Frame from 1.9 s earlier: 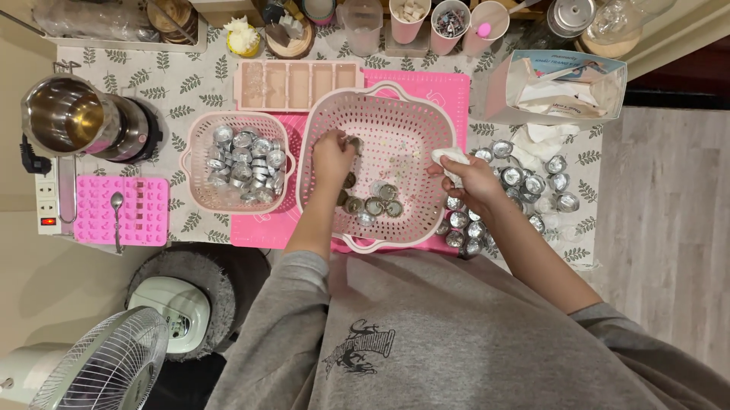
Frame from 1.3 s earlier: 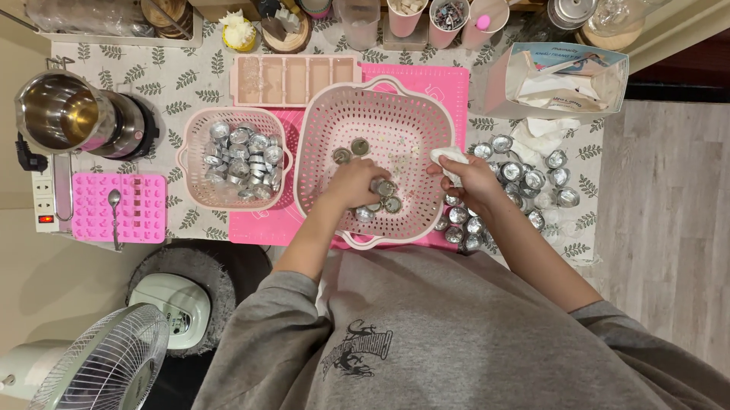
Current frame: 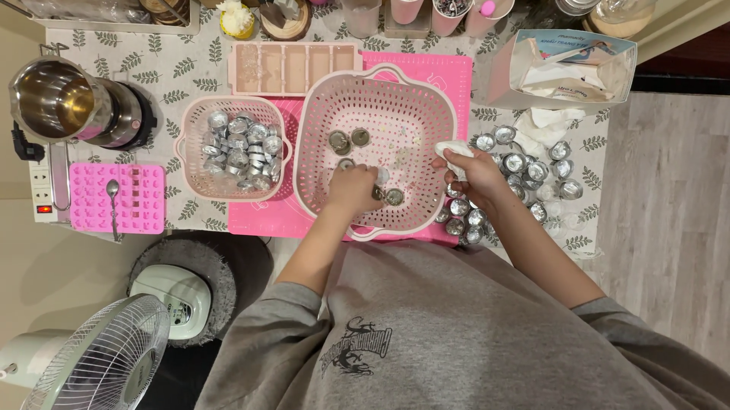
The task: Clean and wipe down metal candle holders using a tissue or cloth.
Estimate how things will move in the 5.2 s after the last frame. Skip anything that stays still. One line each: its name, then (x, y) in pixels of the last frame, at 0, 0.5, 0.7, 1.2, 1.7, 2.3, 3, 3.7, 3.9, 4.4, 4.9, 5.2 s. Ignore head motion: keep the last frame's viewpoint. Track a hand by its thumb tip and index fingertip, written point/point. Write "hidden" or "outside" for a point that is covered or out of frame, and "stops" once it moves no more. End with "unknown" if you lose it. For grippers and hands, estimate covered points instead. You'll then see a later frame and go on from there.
white tissue: (454, 154) (455, 154) (454, 156) (454, 156) (454, 159) (460, 159) (449, 148) (391, 156) (396, 157) (404, 161) (408, 150) (422, 137)
pale translucent candle cup: (381, 175) (381, 175) (381, 175) (381, 175) (381, 175) (381, 175) (381, 151) hidden hidden hidden hidden (370, 134)
dull metal candle cup: (342, 148) (352, 149) (359, 142) (376, 123) (376, 123) (376, 123) (376, 123) (376, 123) (376, 123) (376, 123) hidden hidden
dull metal candle cup: (352, 193) (352, 193) (352, 193) (354, 191) (352, 160) (346, 134) (346, 134) (346, 134) (346, 134) (346, 134) (346, 134) hidden
left hand: (380, 207)/(371, 180) (355, 165)/(349, 142) (338, 146)/(338, 130) (348, 204)/(365, 176) (351, 172)/(350, 157) (371, 175)/(374, 148) (375, 152)/(389, 148) (375, 136)/(397, 152) (382, 139)/(397, 146) (378, 138)/(397, 141) (390, 137)/(412, 130) (351, 118)/(381, 116)
right hand: (447, 152)/(441, 153) (447, 153)/(441, 154) (447, 154)/(440, 153) (445, 154)/(440, 156) (446, 157)/(440, 157) (453, 158)/(447, 158) (443, 156)/(438, 153) (404, 184)/(384, 151) (410, 183)/(396, 151) (399, 164)/(398, 169) (419, 152)/(418, 160) (434, 138)/(432, 151)

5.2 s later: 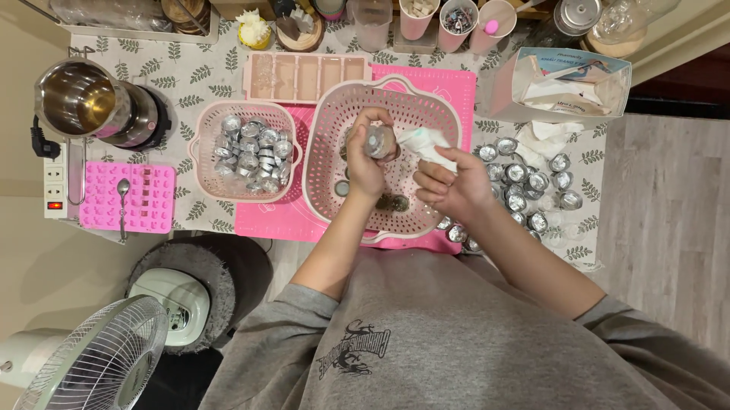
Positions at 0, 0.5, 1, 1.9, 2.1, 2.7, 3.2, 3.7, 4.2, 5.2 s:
white tissue: (427, 146) (428, 142) (428, 160) (411, 159) (410, 161) (409, 155) (416, 173) (436, 167) (459, 135) (428, 166)
pale translucent candle cup: (378, 141) (386, 142) (376, 137) (390, 156) hidden hidden hidden (386, 155) (394, 154) (390, 146)
left hand: (359, 126)/(388, 125) (361, 123)/(397, 122) (355, 114)/(387, 120) (374, 121)/(394, 143) (376, 120)/(392, 141) (381, 124)/(388, 140) (387, 137)/(395, 149) (367, 135)/(395, 144) (371, 126)/(394, 136) (375, 112)/(394, 126)
right hand: (439, 147)/(436, 160) (430, 148)/(422, 139) (423, 158)/(418, 155) (416, 159)/(408, 139) (415, 169)/(403, 142) (400, 179)/(406, 174) (414, 163)/(415, 185) (439, 151)/(430, 159) (455, 141)/(443, 128) (437, 152)/(414, 147)

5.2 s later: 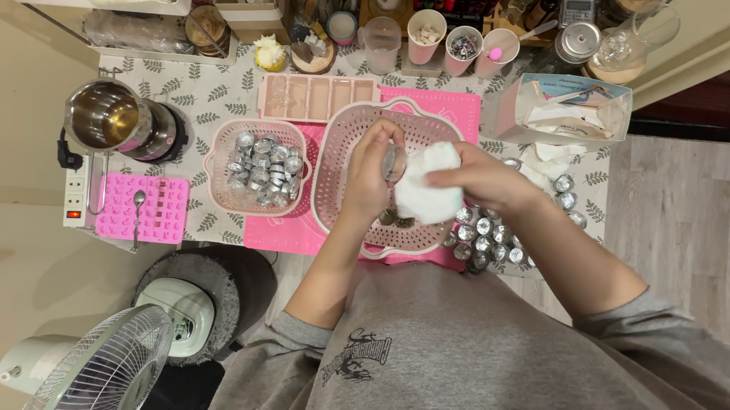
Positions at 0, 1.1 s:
white tissue: (429, 182) (402, 179)
right hand: (437, 168)/(416, 164) (421, 202)/(394, 162)

